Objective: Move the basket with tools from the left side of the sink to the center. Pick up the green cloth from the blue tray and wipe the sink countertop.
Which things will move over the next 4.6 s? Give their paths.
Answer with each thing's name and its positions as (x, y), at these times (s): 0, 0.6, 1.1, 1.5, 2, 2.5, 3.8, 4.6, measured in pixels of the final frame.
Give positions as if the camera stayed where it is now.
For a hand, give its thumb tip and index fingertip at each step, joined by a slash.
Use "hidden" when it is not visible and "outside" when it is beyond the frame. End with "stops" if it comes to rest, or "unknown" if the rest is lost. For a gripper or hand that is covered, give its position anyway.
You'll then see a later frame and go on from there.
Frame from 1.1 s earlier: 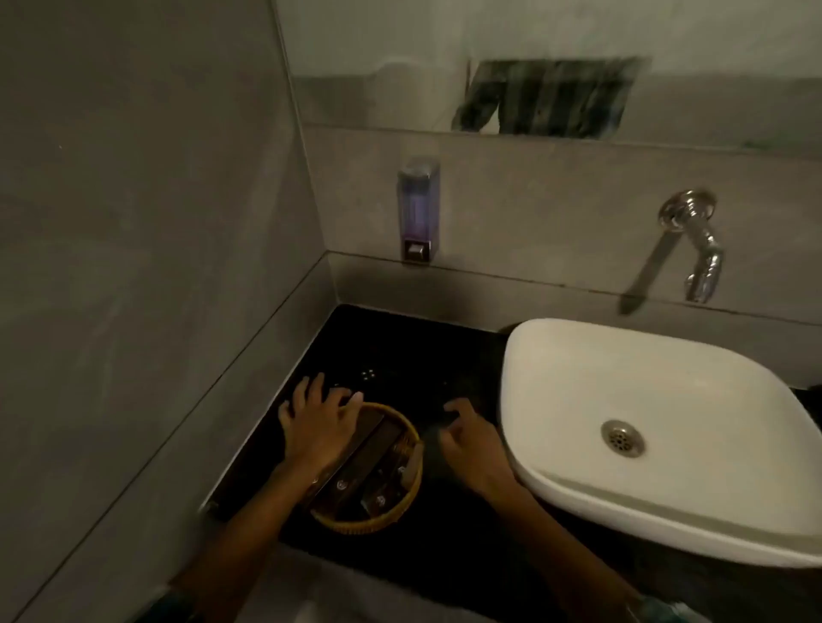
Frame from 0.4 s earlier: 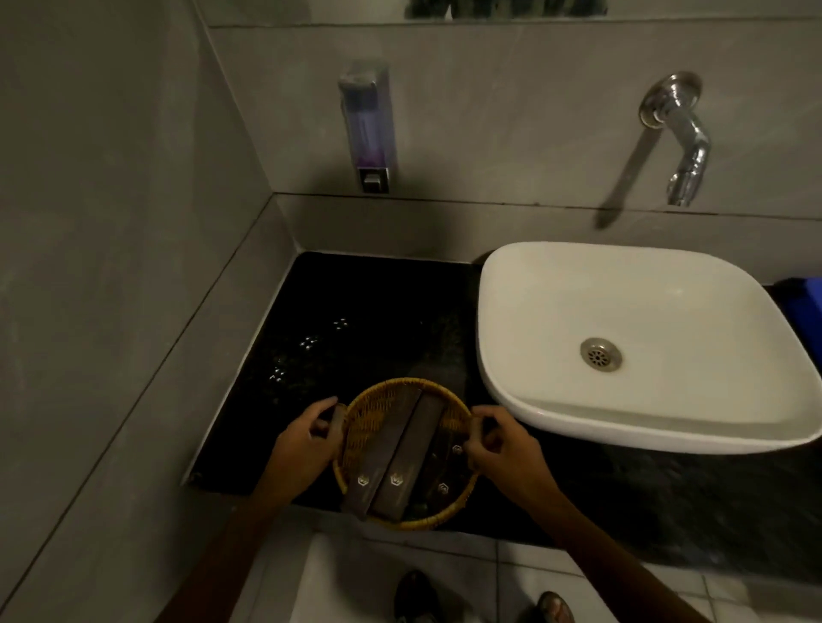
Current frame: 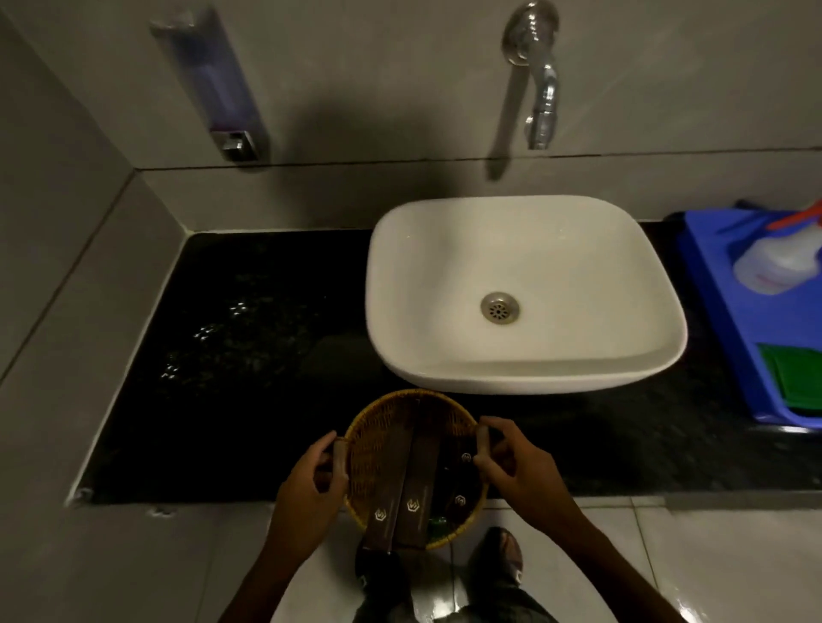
round wicker basket with tools: (414, 469) (404, 438) stops
folded green cloth: (794, 376) outside (816, 371) outside (383, 316) (131, 443) (170, 366) (266, 283)
left hand: (345, 457)/(331, 431) (674, 340)/(690, 305) (770, 380)/(783, 357) (799, 332)/(757, 284) (348, 313)/(326, 284) (155, 428)/(124, 406) (201, 377)/(189, 358) (288, 289)/(271, 270)
right hand: (481, 456)/(482, 420) (803, 369)/(814, 360) (802, 388)/outside outside (386, 324)/(401, 294) (251, 363)/(270, 338) (328, 328)/(348, 312) (328, 327)/(340, 307)

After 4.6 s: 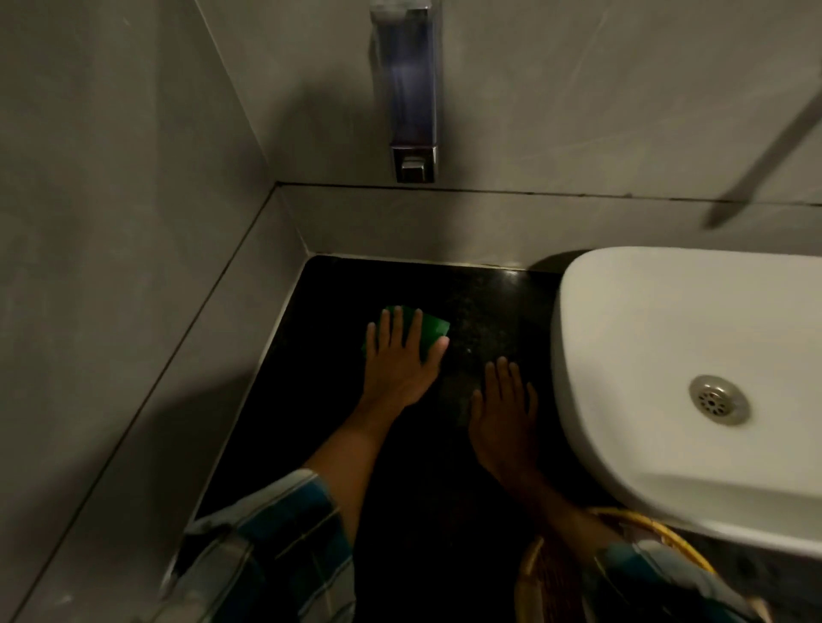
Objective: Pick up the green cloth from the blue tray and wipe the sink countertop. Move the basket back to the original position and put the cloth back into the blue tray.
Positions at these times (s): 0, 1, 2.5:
round wicker basket with tools: (597, 575) (517, 570) (452, 489)
folded green cloth: (417, 331) (400, 352) (553, 322)
left hand: (434, 338)/(409, 311) (424, 528)/(421, 479) (536, 306)/(486, 291)
right hand: (477, 391)/(487, 364) (601, 582)/(599, 557) (565, 321)/(544, 301)

